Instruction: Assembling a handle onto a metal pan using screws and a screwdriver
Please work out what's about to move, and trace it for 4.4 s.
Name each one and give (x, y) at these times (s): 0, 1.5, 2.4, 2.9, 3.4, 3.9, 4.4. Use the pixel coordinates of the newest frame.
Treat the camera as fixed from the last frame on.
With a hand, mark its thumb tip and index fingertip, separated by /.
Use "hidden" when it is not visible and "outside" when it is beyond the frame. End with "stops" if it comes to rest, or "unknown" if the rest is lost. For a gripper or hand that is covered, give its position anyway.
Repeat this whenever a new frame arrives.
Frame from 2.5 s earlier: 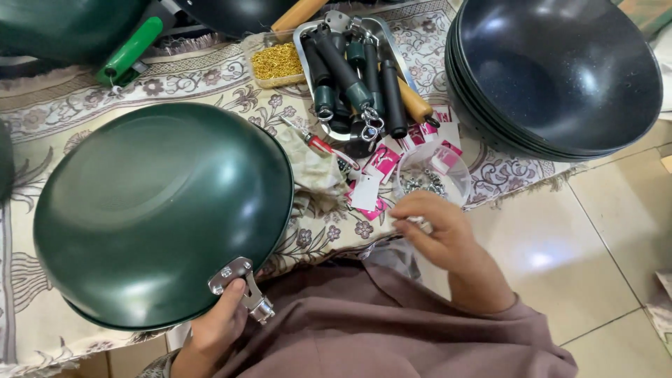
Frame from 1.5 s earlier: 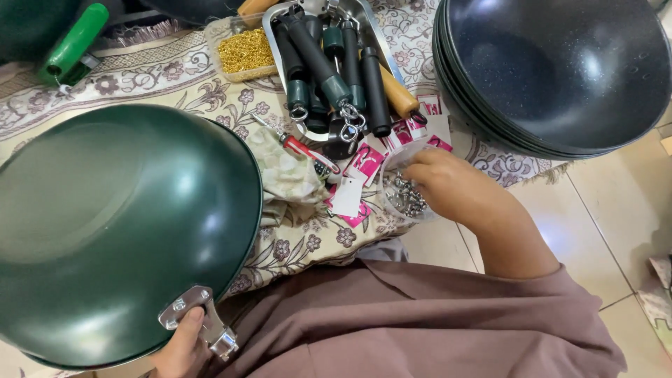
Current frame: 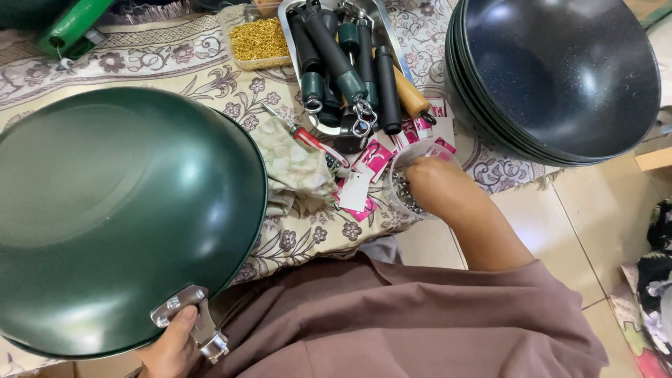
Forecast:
green metal pan: (124, 220) (49, 241) (54, 234) (60, 232) (66, 225) (69, 224) (80, 225)
silver handle bracket: (193, 322) (189, 308) (195, 301) (199, 298) (206, 292) (207, 290) (213, 293)
small silver screw: hidden (164, 303) (168, 298) (160, 306) (167, 299) (178, 294) (184, 294)
left hand: (191, 317)/(170, 288) (181, 292)/(176, 275) (190, 278)/(189, 259) (194, 279)/(192, 254) (197, 275)/(199, 254) (204, 274)/(194, 249) (209, 285)/(197, 252)
right hand: (415, 184)/(414, 184) (170, 304)/(165, 300) (171, 301)/(167, 295) (163, 310)/(164, 302) (167, 302)/(169, 295) (173, 296)/(182, 285) (189, 296)/(180, 288)

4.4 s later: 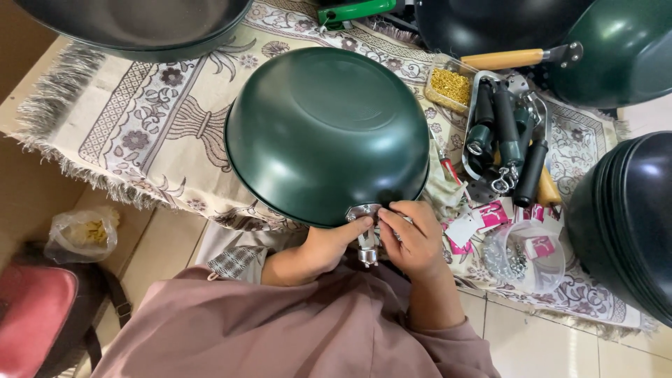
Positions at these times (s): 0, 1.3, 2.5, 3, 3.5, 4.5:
left hand: (375, 224)/(370, 199) (359, 216)/(359, 193) stops

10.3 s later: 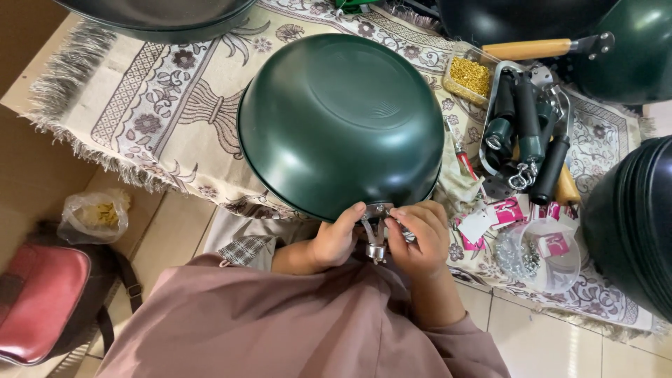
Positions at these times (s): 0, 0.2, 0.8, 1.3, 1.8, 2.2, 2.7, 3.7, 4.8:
small silver screw: (387, 213) (383, 210) (381, 210) (382, 212) hidden hidden hidden (409, 217) (395, 222)
left hand: (368, 213)/(368, 186) (365, 211)/(366, 187) (368, 205)/(368, 180) (369, 207)/(367, 186) (368, 208)/(373, 193) (365, 213)/(372, 199) (365, 211)/(366, 194) (370, 206)/(364, 188) (362, 207)/(359, 187)
right hand: (386, 215)/(394, 213) (381, 211)/(388, 209) (380, 210)/(391, 191) (382, 213)/(381, 201) (383, 215)/(377, 202) (386, 217)/(371, 211) (384, 216)/(376, 208) (409, 215)/(409, 206) (393, 223)/(398, 213)

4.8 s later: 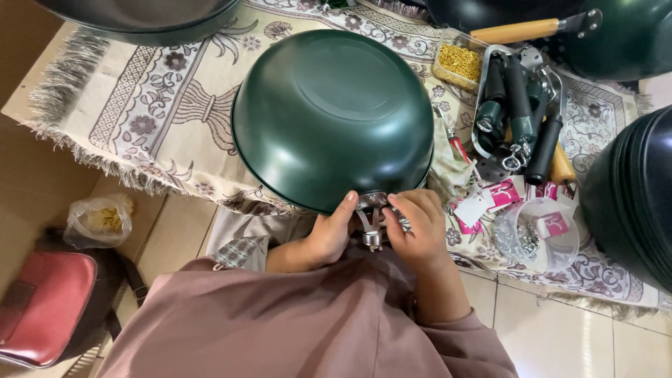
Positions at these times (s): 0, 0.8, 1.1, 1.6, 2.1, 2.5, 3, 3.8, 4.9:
silver handle bracket: (371, 218) (373, 219) (373, 218) (373, 224) (370, 220) (379, 198) (379, 222) stops
small silver screw: (386, 205) (383, 201) (381, 201) (375, 204) (372, 205) (383, 206) (395, 206) stops
left hand: (357, 196)/(354, 177) (361, 198)/(360, 181) (364, 196)/(362, 178) (369, 204)/(368, 188) (361, 200)/(369, 192) (362, 191)/(374, 197) (365, 198)/(364, 188) (367, 194)/(362, 180) (357, 200)/(374, 189)
right hand: (385, 206)/(389, 196) (382, 202)/(385, 191) (379, 202)/(382, 197) (375, 204)/(378, 200) (370, 209)/(374, 195) (363, 206)/(361, 189) (392, 206)/(400, 190) (391, 201)/(402, 182) (391, 203)/(419, 180)

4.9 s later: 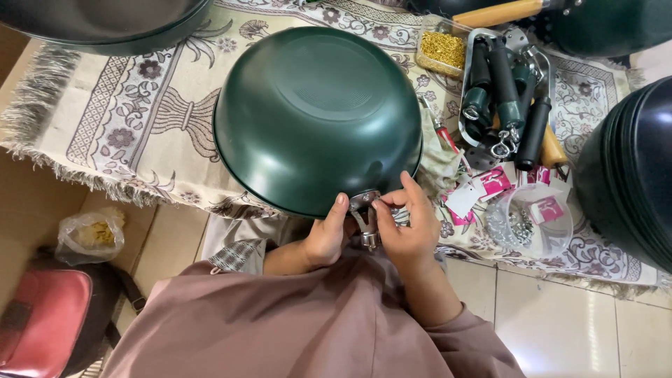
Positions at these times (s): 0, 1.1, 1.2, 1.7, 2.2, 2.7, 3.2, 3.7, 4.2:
small silver screw: (377, 200) (372, 201) (372, 200) (400, 197) (376, 204) (373, 204) (363, 202) (367, 203) (359, 207)
left hand: (342, 197)/(360, 185) (362, 202)/(364, 187) (361, 198)/(366, 183) (352, 196)/(358, 189) (358, 193)/(354, 176) (350, 200)/(346, 183) (360, 196)/(360, 183) (354, 202)/(357, 195) (354, 204)/(361, 197)
right hand: (376, 199)/(402, 175) (373, 199)/(388, 173) (372, 198)/(385, 174) (398, 199)/(407, 181) (373, 203)/(379, 187) (375, 203)/(388, 181) (361, 203)/(362, 186) (365, 203)/(370, 185) (358, 207)/(360, 191)

